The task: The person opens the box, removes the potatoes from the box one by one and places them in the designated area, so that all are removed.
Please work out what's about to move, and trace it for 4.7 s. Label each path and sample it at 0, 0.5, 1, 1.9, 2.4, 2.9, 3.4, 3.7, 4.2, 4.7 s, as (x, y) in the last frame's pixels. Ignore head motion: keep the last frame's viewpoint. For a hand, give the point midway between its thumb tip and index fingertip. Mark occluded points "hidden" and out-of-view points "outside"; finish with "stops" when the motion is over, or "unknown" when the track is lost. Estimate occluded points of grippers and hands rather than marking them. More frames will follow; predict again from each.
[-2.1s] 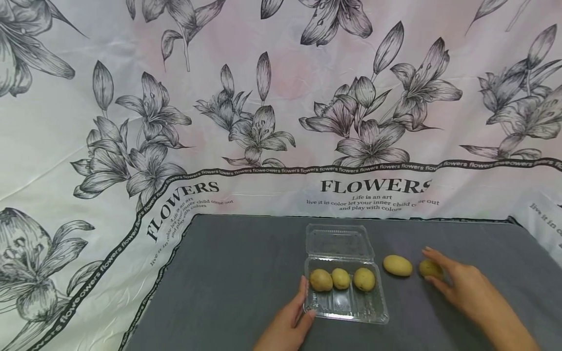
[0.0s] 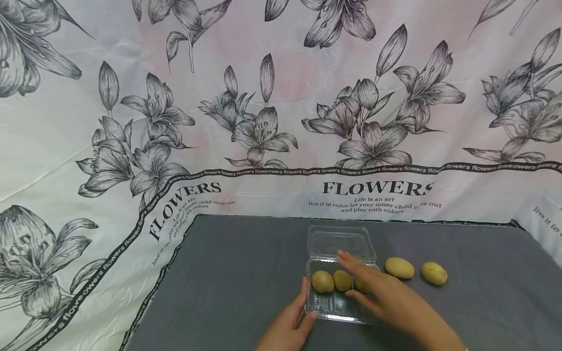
right hand: (346, 275) (331, 281) (327, 283) (323, 284) (322, 284) (324, 284) (323, 286) (323, 286) (324, 286) (327, 284)

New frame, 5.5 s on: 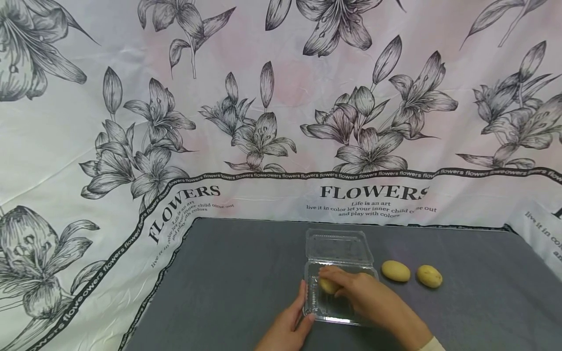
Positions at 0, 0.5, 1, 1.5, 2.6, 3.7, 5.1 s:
yellow potato: (330, 284) (336, 281) (344, 279) (352, 275) (365, 270) (390, 266) (422, 268)
right hand: (329, 283) (335, 279) (345, 277) (352, 275) (364, 269) (387, 265) (416, 264)

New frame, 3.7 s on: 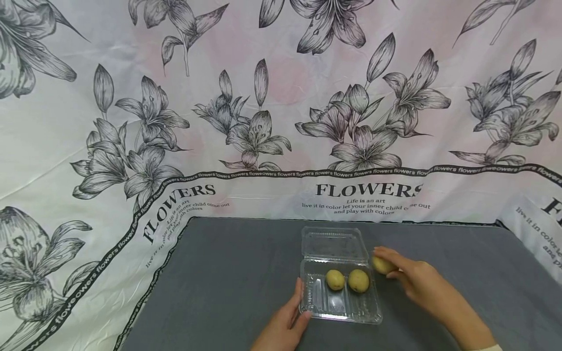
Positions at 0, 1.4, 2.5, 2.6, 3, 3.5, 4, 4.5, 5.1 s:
yellow potato: (385, 263) (416, 264) (440, 264) (443, 264) (449, 268) (454, 272) stops
right hand: (382, 262) (410, 261) (438, 262) (440, 262) (445, 265) (451, 270) stops

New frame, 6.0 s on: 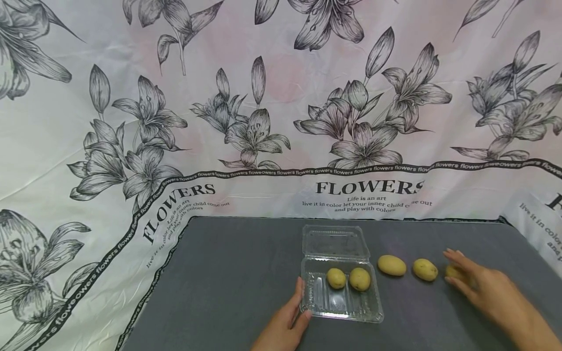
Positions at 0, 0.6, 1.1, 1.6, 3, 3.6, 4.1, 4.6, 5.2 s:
right hand: (447, 265) (421, 258) (385, 270) (354, 275) (332, 283) (331, 286) (331, 284) stops

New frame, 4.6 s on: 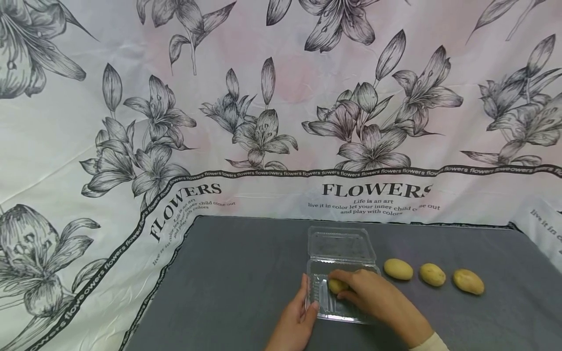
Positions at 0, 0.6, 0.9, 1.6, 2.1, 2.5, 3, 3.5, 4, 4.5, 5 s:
small yellow potato: (337, 285) (338, 283) (342, 281) (349, 279) (357, 277) (367, 275) (378, 272) (387, 272) (398, 273) (406, 277) (411, 281)
right hand: (337, 286) (339, 283) (341, 281) (350, 277) (357, 277) (367, 275) (378, 271) (385, 269) (396, 273) (406, 277) (412, 281)

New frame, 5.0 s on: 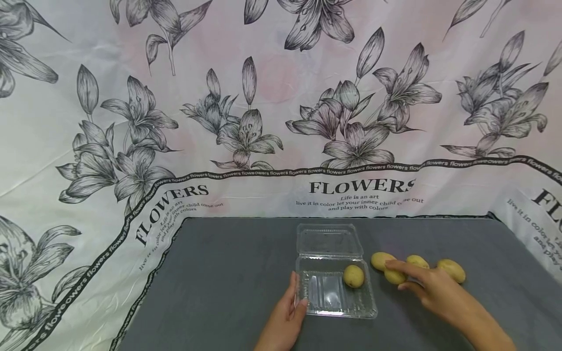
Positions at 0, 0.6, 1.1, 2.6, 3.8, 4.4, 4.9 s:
small yellow potato: (395, 275) (402, 280) (406, 286) (409, 291) (409, 291) (409, 291) hidden
right hand: (397, 275) (402, 282) (403, 286) (405, 292) (399, 286) (375, 273) (359, 273)

